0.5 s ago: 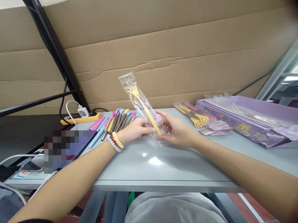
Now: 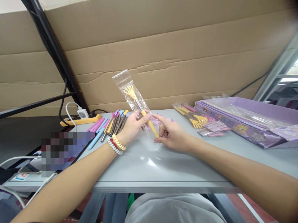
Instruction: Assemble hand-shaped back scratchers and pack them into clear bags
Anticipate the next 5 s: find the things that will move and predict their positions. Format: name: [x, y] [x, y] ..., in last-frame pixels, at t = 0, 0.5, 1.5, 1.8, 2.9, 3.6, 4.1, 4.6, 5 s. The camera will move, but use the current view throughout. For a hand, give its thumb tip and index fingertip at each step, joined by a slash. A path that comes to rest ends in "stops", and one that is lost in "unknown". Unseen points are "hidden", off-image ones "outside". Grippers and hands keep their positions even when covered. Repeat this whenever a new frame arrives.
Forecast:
yellow back scratcher in a clear bag: [141, 109] [140, 110] [163, 144] [157, 137] [150, 114] [152, 109] [137, 107] [143, 105] [150, 104]
left hand: [152, 114]/[151, 117] [151, 114]/[148, 120] [161, 139]/[158, 143] [154, 133]/[154, 137] unknown
right hand: [155, 140]/[150, 115] [154, 142]/[154, 112] [158, 129]/[157, 126] [155, 138]/[150, 132] [154, 143]/[151, 131] [152, 141]/[154, 133] [153, 146]/[151, 137] [156, 131]/[155, 135] [155, 129]/[165, 133]

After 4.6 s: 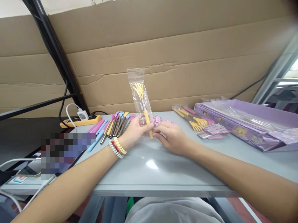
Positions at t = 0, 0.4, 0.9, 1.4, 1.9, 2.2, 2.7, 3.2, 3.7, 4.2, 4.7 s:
yellow back scratcher in a clear bag: [143, 107] [150, 107] [155, 116] [154, 125] [153, 125] [152, 126] [153, 126] [140, 96] [150, 114] [150, 125] [152, 127]
small pink label card: hidden hidden hidden hidden [172, 127] [172, 127] [172, 127] [172, 127] [172, 127] [174, 125] [172, 120]
left hand: [156, 124]/[152, 118] [159, 132]/[157, 121] [149, 135]/[149, 129] [143, 139]/[142, 136] [141, 138]/[141, 135] [142, 139]/[141, 135] [142, 138]/[141, 136] [137, 117]/[135, 113] [141, 130]/[140, 126] [139, 137]/[138, 133] [138, 138]/[138, 135]
right hand: [156, 133]/[156, 137] [155, 131]/[165, 136] [171, 123]/[174, 126] [171, 123]/[176, 121] [190, 113]/[190, 113] [193, 119]/[195, 118] [185, 125]/[188, 121] [184, 124]/[188, 123] [170, 129]/[170, 127] [170, 129]/[178, 129] [173, 120]/[176, 121]

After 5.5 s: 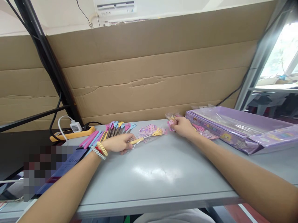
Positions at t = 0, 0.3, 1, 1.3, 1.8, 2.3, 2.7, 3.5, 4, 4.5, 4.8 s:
small pink label card: [171, 126] [171, 127] [174, 126] [171, 128] [170, 130] [170, 131] [170, 130] [169, 132] [170, 131] [174, 125] [174, 126]
right hand: [173, 126]/[176, 126] [170, 128]/[174, 124] [175, 129]/[170, 124] [172, 130]/[170, 127] [165, 132]/[175, 128] [163, 130]/[165, 130] [165, 129]/[167, 128] [164, 123]/[172, 130] [167, 127]/[169, 125] [173, 118]/[174, 119] [171, 119]/[172, 120]

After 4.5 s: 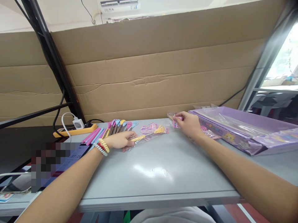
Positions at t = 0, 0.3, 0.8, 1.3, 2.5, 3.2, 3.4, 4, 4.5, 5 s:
small pink label card: [176, 124] [176, 125] [169, 133] [168, 126] [170, 122] [171, 125] [170, 124] [172, 122] [171, 125] [173, 125]
right hand: [175, 117]/[175, 118] [173, 118]/[174, 120] [169, 135]/[164, 128] [165, 128]/[168, 131] [165, 123]/[167, 127] [168, 127]/[174, 131] [169, 127]/[170, 129] [170, 123]/[169, 123] [169, 125]/[174, 129] [172, 127]/[177, 130]

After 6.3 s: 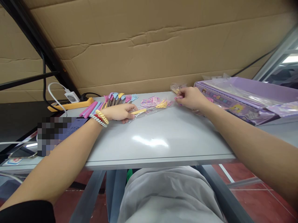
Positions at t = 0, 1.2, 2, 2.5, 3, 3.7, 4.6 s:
small pink label card: [179, 98] [176, 102] [174, 105] [172, 103] [174, 102] [176, 104] [180, 94]
right hand: [178, 100]/[180, 101] [168, 103]/[179, 100] [175, 103]/[178, 103] [169, 102]/[181, 101] [174, 102]/[175, 104] [178, 107]/[175, 105] [177, 94]/[178, 94]

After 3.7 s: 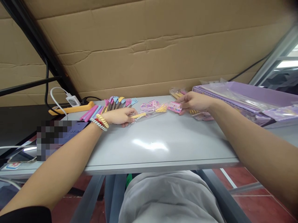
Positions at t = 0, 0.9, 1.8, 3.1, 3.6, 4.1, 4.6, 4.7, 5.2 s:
small pink label card: [175, 108] [179, 98] [177, 102] [177, 107] [176, 108] [175, 108] [176, 109] [177, 110] [179, 105]
right hand: [177, 111]/[175, 109] [176, 99]/[177, 98] [178, 102]/[180, 100] [178, 105]/[179, 105] [176, 105]/[178, 106] [176, 104]/[177, 106] [175, 107]/[183, 100] [176, 107]/[179, 101] [173, 98]/[180, 102]

